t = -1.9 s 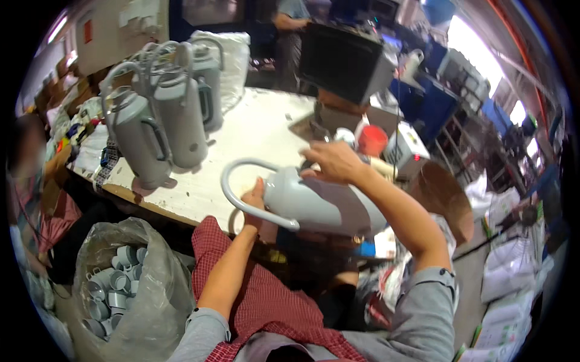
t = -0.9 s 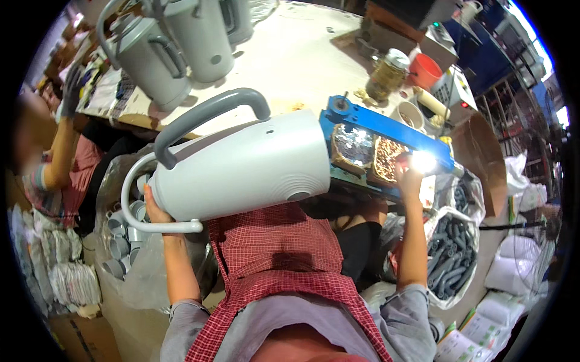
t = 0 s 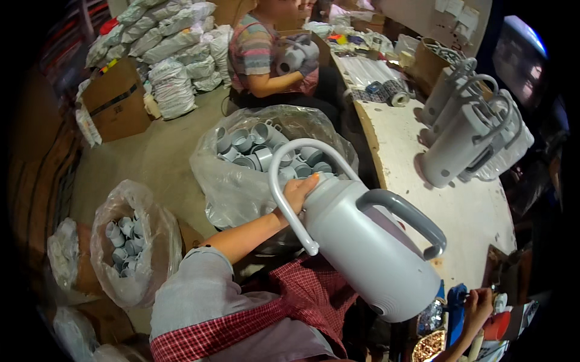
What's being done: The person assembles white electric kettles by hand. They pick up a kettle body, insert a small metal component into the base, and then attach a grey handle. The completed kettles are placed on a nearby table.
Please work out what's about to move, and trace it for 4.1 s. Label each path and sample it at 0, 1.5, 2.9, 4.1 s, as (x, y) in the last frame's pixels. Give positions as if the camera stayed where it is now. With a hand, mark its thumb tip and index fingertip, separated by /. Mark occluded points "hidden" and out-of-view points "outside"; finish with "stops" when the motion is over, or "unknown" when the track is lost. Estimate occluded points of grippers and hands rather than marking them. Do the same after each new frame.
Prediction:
light grey kettle body with dark side handle: (367, 246) (368, 241) (435, 261) (443, 268)
left hand: (313, 175)/(324, 190) (317, 167)/(330, 176) (373, 169)/(388, 179) (413, 191)/(409, 205)
right hand: (476, 289)/(475, 294) (416, 325)/(423, 320) (457, 319)/(470, 311) (487, 284)/(496, 273)

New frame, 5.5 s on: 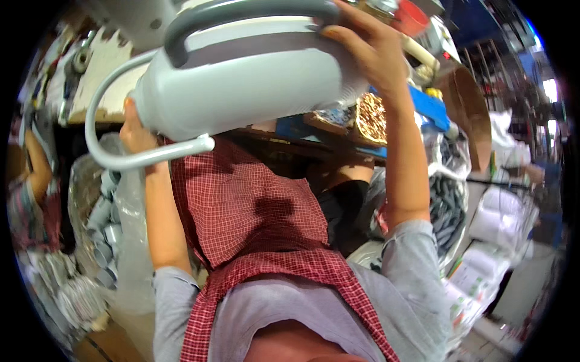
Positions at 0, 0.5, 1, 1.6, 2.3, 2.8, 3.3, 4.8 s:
light grey kettle body with dark side handle: (249, 81) (139, 90) (243, 118) (257, 151) (225, 172) (157, 179) (70, 114) (82, 68)
light grey kettle body: hidden outside outside outside outside outside outside (240, 196)
round light grey base cap: hidden hidden hidden (402, 172) (369, 125) (286, 98) (163, 99) hidden
left hand: (126, 103)/(144, 100) (166, 89)/(171, 83) (131, 137)/(137, 121) (141, 169)/(162, 151) (103, 225)/(118, 203) (74, 275)/(79, 252) unknown
right hand: (328, 28)/(329, 5) (414, 210)/(420, 202) (420, 267)/(411, 286) (406, 230)/(434, 205) (340, 231)/(360, 174) (310, 167)/(289, 117) (189, 17)/outside (255, 59)/(236, 46)

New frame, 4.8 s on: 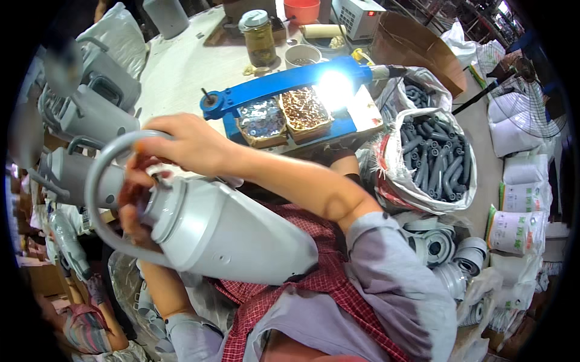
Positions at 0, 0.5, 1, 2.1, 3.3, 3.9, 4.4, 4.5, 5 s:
light grey kettle body: (231, 231) (225, 242) (224, 242) (239, 237) (229, 257) (234, 243) (239, 233) (239, 233) (233, 246)
left hand: (115, 211)/(138, 174) (129, 207)/(146, 197) (129, 209)/(144, 202) (139, 216)/(155, 216) (139, 269)/(150, 272) (143, 265)/(155, 267) (151, 257)/(158, 264) (150, 256)/(158, 263) (146, 260)/(155, 267)
right hand: (145, 144)/(145, 139) (334, 125)/(337, 119) (338, 124)/(338, 118) (206, 95)/(213, 90) (163, 124)/(159, 109) (173, 140)/(172, 138) (205, 93)/(207, 90) stops

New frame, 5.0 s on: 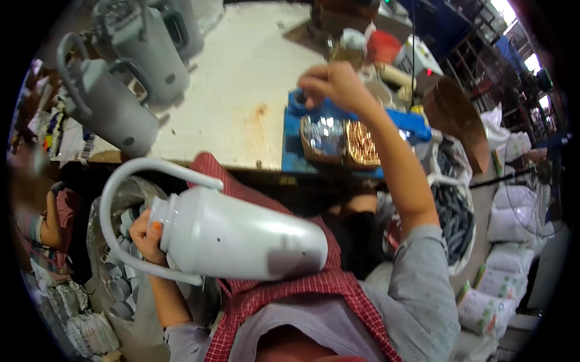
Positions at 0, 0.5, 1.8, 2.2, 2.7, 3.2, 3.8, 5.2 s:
light grey kettle body: (240, 237) (240, 235) (246, 228) (245, 230) (194, 152) (316, 108) (336, 107) (312, 105)
left hand: (159, 223)/(161, 232) (160, 223)/(163, 232) (169, 209)/(171, 222) (165, 213)/(166, 227) (110, 208)/(119, 192) (207, 113)/(221, 132) (241, 102)/(258, 114) (242, 107)/(230, 94)
right hand: (306, 81)/(306, 85) (321, 149)/(316, 143) (312, 85)/(311, 78) (316, 91)/(308, 80) (326, 103)/(315, 82) (393, 151)/(393, 142) (405, 149)/(407, 143) (469, 199)/(466, 194)

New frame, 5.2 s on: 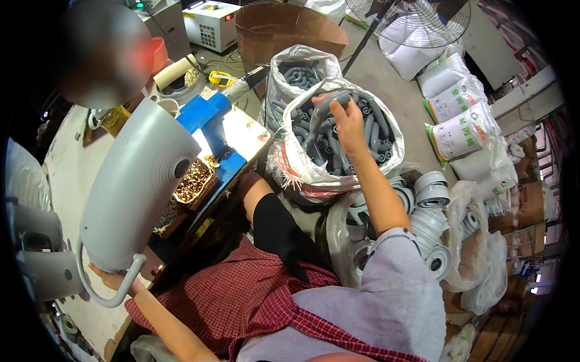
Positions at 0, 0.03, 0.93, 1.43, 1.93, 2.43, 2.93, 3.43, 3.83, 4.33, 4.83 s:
light grey kettle body: (136, 186) (136, 184) (117, 209) (116, 216) (109, 228) (107, 232) (115, 211) (119, 281) (137, 301) (137, 290) (140, 286)
dark grey side handle: (324, 109) (326, 108) (77, 204) (78, 202) (85, 200) (85, 200) (82, 200) (64, 291) (82, 315) (86, 301) (87, 299)
left hand: (105, 254)/(93, 253) (105, 253)/(92, 253) (98, 249)/(118, 244) (100, 242)/(119, 243) (98, 245)/(119, 248) (97, 248)/(116, 249) (96, 243)/(108, 233) outside/(117, 353) outside outside/(140, 356) outside/(140, 355)
right hand: (333, 102)/(327, 98) (334, 105)/(326, 100) (89, 217)/(73, 209) (91, 211)/(76, 208) (96, 212)/(82, 201) (96, 211)/(83, 201) (92, 225)/(80, 199) (188, 196)/(185, 189) (189, 170)/(185, 167) (196, 173)/(193, 171) (163, 199)/(157, 199)

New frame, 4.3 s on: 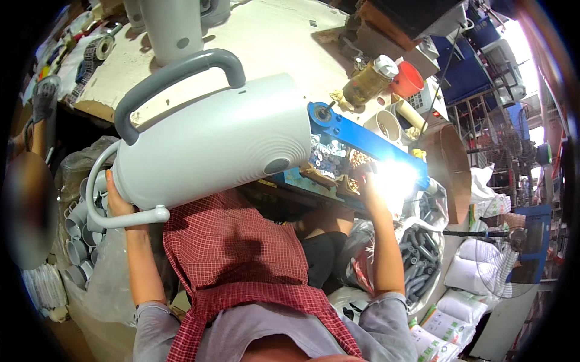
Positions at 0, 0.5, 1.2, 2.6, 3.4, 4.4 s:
light grey kettle body: (213, 145) (214, 146) (212, 155) (214, 151) (279, 124) (268, 127)
dark grey side handle: (168, 75) (168, 77) (165, 79) (161, 72) (262, 61) (204, 42)
left hand: (107, 173)/(121, 162) (107, 176)/(122, 162) (100, 178)/(115, 163) (99, 179)/(115, 164) (146, 119)/(170, 114) (138, 100)/(156, 106)
right hand: (356, 175)/(357, 171) (364, 171)/(363, 167) (336, 100)/(335, 101) (350, 104)/(351, 97) (366, 141)/(368, 136) (341, 90)/(343, 63)

